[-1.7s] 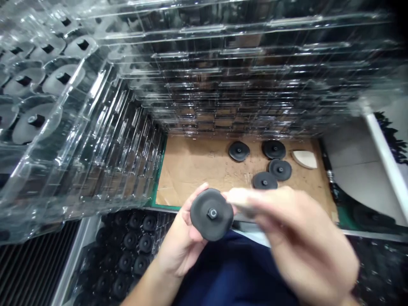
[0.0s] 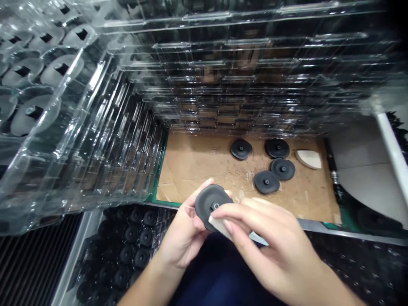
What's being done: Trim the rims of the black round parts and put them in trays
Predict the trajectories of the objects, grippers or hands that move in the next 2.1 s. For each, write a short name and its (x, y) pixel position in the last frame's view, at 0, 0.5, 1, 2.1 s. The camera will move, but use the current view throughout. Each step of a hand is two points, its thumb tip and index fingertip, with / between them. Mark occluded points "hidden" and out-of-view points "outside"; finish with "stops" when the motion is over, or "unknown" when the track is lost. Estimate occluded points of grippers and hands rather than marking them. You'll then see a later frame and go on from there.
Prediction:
black round part with centre stud: (214, 207) (204, 206) (205, 201) (226, 234)
cream wedge-shaped pad: (220, 225) (231, 181) (225, 192) (234, 203)
left hand: (211, 222)/(212, 183) (188, 221)/(200, 182) (182, 213)/(199, 176) (253, 303)/(224, 190)
right hand: (229, 223)/(215, 218) (232, 177)/(222, 173) (235, 199)/(225, 189) (253, 287)/(252, 273)

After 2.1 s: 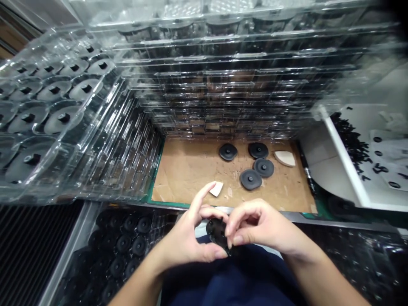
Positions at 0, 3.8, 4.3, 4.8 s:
black round part with centre stud: (218, 234) outside stops
black round part with centre stud: hidden outside (402, 84) (260, 200)
right hand: (228, 246)/(228, 236) outside unknown

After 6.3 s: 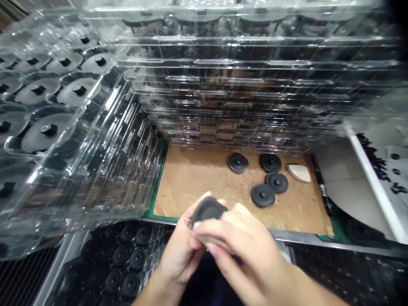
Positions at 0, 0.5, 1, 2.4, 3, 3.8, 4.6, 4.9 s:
cream wedge-shaped pad: (207, 239) (216, 209) (189, 221) hidden (208, 197) (227, 212) (211, 216) (249, 241)
black round part with centre stud: (209, 217) (223, 240) hidden (219, 202) (216, 203) (213, 206) stops
left hand: (204, 234)/(212, 195) (212, 246)/(223, 212) unknown
right hand: (218, 233)/(202, 227) (222, 223)/(200, 220) (216, 217)/(196, 212) (224, 212)/(208, 206) (230, 221)/(212, 213) (238, 212)/(227, 208) (226, 224)/(210, 223) (246, 233)/(233, 230)

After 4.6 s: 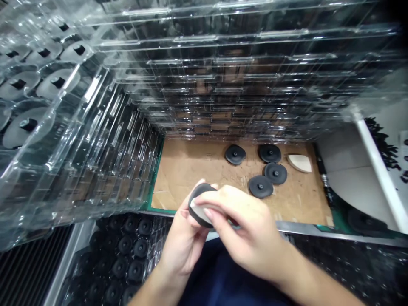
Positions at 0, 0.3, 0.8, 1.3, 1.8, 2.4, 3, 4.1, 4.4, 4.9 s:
cream wedge-shaped pad: (201, 211) (240, 235) (234, 239) (213, 226) (243, 225) (237, 208) (231, 194) (214, 193) stops
black round part with centre stud: (204, 204) (202, 201) (196, 193) (204, 206) (205, 204) (205, 213) (206, 222) (226, 243) (241, 235) (264, 221)
left hand: (211, 210)/(201, 185) (210, 210)/(198, 181) (184, 195)/(193, 176) (205, 216)/(204, 185) (207, 224)/(205, 182) unknown
right hand: (212, 219)/(197, 218) (234, 228)/(221, 225) (230, 229)/(224, 230) (214, 224)/(195, 224) (239, 220)/(230, 219) (211, 228)/(194, 221) (231, 193)/(223, 183) (220, 191)/(214, 182) (258, 233)/(243, 183) (247, 250)/(248, 204)

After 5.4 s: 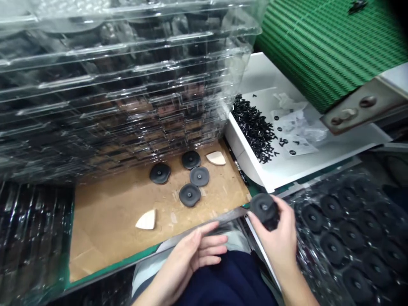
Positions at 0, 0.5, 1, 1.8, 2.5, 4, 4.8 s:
cream wedge-shaped pad: (147, 220) (147, 220) (147, 220) (147, 220) (121, 240) (40, 291) outside
black round part with centre stud: (264, 210) (267, 193) (263, 198) hidden hidden hidden hidden
black round part with centre stud: (189, 196) (189, 196) (189, 196) (127, 299) (91, 269) hidden (101, 266)
left hand: (202, 226)/(217, 223) (202, 230)/(211, 225) (184, 232)/(187, 226) outside/(133, 267) (41, 302)/(85, 252) unknown
right hand: (250, 211)/(267, 195) (253, 189)/(277, 179) (199, 214)/(198, 192) outside/(86, 294) (111, 247)/(109, 241) (67, 279)/(53, 284) outside

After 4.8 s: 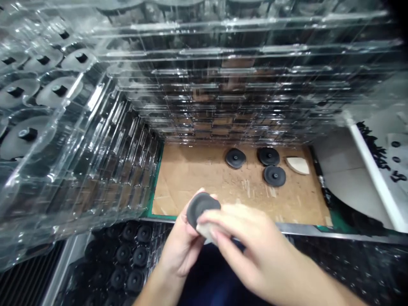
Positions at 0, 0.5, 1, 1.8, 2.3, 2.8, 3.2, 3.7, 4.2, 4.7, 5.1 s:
cream wedge-shaped pad: (207, 231) (225, 196) (225, 198) (241, 181) hidden hidden hidden (194, 207) (222, 200) (241, 217) (251, 205)
black round part with centre stud: (203, 211) (228, 225) (232, 226) (213, 218) (210, 216) (207, 214) (204, 212) (200, 221) (213, 219) (213, 215) (216, 214)
left hand: (212, 225)/(209, 193) (225, 233)/(224, 195) (226, 236)/(233, 205) (204, 225)/(215, 196) unknown
right hand: (204, 227)/(190, 224) (249, 218)/(227, 210) (234, 202)/(214, 203) (237, 190)/(230, 181) (220, 222)/(197, 233) (221, 213)/(199, 220) (227, 205)/(222, 206) (204, 222)/(189, 222) (241, 204)/(225, 201) (237, 220)/(233, 209) (245, 213)/(236, 198)

